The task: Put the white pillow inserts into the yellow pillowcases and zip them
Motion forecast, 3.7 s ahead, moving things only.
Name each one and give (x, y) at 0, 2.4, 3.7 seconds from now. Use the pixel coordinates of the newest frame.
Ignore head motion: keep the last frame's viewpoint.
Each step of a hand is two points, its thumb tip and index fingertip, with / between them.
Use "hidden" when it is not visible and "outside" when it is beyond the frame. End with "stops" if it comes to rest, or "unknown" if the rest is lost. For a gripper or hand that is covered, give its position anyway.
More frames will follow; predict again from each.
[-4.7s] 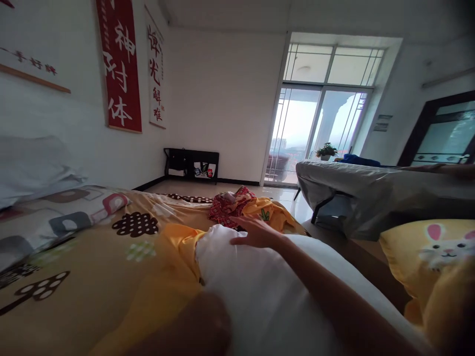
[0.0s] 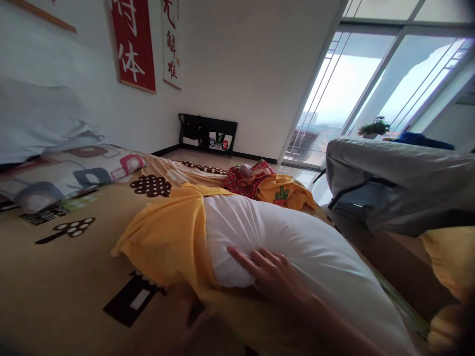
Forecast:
white pillow insert: (289, 252) (285, 251) (273, 247)
yellow pillowcase: (171, 237) (169, 250) (179, 252)
left hand: (211, 305)/(200, 314) (266, 302)/(263, 297) (196, 307)/(186, 301)
right hand: (255, 265)/(231, 247) (253, 272)/(249, 276) (257, 273)/(223, 256)

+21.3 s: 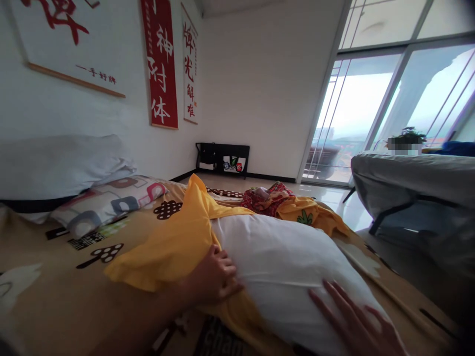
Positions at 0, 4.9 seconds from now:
yellow pillowcase: (178, 247) (171, 231)
left hand: (242, 288)/(229, 283) (270, 207)/(272, 207)

